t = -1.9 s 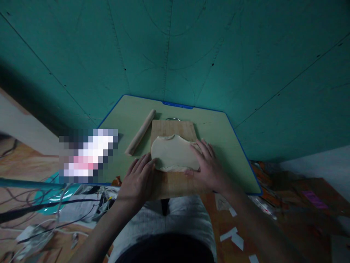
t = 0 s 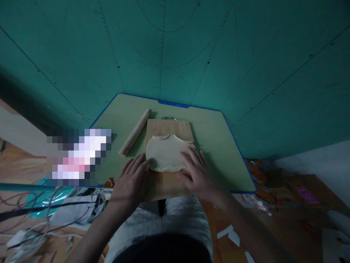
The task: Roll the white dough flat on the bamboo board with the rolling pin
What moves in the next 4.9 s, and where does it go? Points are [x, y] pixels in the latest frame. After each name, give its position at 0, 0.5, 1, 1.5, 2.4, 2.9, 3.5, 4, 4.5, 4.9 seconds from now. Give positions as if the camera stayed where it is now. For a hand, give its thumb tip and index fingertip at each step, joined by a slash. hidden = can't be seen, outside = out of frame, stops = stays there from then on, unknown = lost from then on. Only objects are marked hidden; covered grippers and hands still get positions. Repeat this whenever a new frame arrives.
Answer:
left hand: [147, 171]/[151, 161] [147, 170]/[151, 161] [146, 171]/[148, 154] [142, 172]/[144, 154] [152, 184]/[145, 165] [149, 185]/[144, 167] [154, 193]/[143, 171] [162, 195]/[149, 167] [161, 194]/[149, 167] [161, 194]/[151, 169]
right hand: [180, 171]/[181, 151] [170, 175]/[173, 150] [151, 170]/[152, 149] [156, 156]/[155, 142] [148, 153]/[148, 139] [149, 151]/[149, 139] [148, 149]/[149, 138] [152, 142]/[148, 136] [151, 149]/[146, 144] [152, 157]/[146, 147]

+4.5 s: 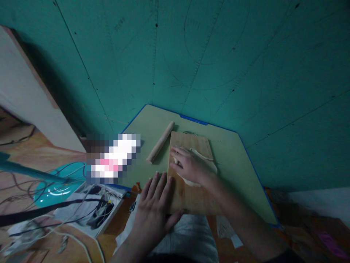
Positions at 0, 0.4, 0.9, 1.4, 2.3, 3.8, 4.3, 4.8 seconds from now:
left hand: [181, 208]/[172, 178] [182, 209]/[174, 181] [181, 210]/[175, 181] [183, 210]/[174, 181] [181, 208]/[174, 182] [173, 203]/[174, 184] [188, 209]/[180, 176] [184, 206]/[179, 176]
right hand: [174, 160]/[170, 154] [174, 168]/[169, 157] [177, 169]/[173, 166] [175, 175]/[171, 166] [178, 179]/[174, 165] [183, 159]/[181, 146] [199, 163]/[194, 152] [201, 157]/[194, 145]

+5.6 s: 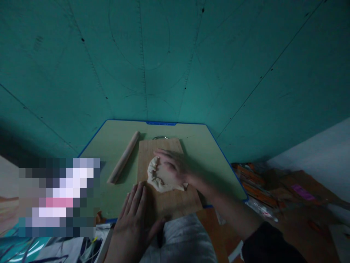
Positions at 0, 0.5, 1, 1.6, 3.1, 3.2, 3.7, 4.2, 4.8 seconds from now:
white dough: [165, 174] [165, 173] [164, 174] [161, 168] [162, 171] [161, 172] [160, 170] [159, 169] [160, 167]
left hand: [162, 217]/[147, 187] [162, 217]/[147, 186] [163, 217]/[148, 187] [162, 216]/[148, 186] [154, 220]/[148, 192] stops
right hand: [165, 163]/[157, 154] [169, 167]/[161, 153] [162, 178]/[157, 161] [152, 191]/[153, 164] [159, 188]/[159, 162] [157, 189]/[157, 164] [152, 187]/[153, 162] [148, 182]/[148, 163] [148, 175]/[149, 161]

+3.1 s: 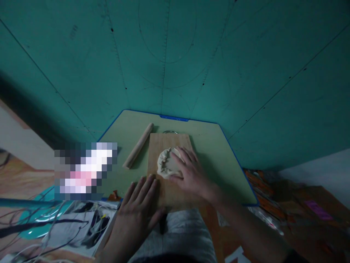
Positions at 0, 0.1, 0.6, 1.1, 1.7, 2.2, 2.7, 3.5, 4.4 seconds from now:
left hand: [162, 207]/[158, 180] [162, 206]/[158, 180] [162, 206]/[158, 180] [162, 206]/[157, 180] [163, 206]/[157, 181] [163, 204]/[159, 180] [176, 194]/[155, 167] [170, 202]/[154, 173] [170, 201]/[154, 172]
right hand: [167, 179]/[170, 154] [166, 179]/[168, 156] [161, 177]/[164, 154] [157, 172]/[159, 154] [158, 165]/[160, 152] [164, 172]/[164, 153] [177, 172]/[177, 154] [180, 189]/[178, 153] [170, 181]/[171, 152]

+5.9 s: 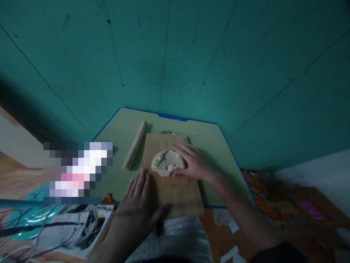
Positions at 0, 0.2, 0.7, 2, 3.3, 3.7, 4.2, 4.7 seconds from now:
bamboo cutting board: [168, 172] [171, 175] [172, 177] [166, 181] stops
right hand: [174, 177]/[172, 149] [179, 181]/[177, 152] [175, 179]/[174, 151] [159, 176]/[162, 150] [152, 162]/[152, 162] [154, 160]/[157, 151] [154, 160]/[155, 153] [160, 156]/[161, 159]

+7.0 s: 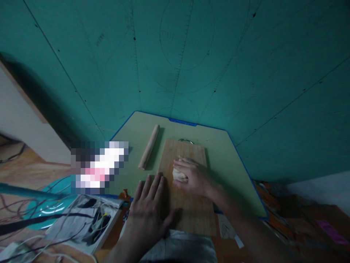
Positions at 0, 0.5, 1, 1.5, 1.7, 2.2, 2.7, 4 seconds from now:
right hand: [173, 179]/[171, 163] [174, 175]/[173, 161] [175, 176]/[172, 165] [176, 178]/[175, 161] [181, 171]/[178, 158] [174, 172]/[173, 157] [174, 175]/[172, 158] [168, 172]/[173, 150]

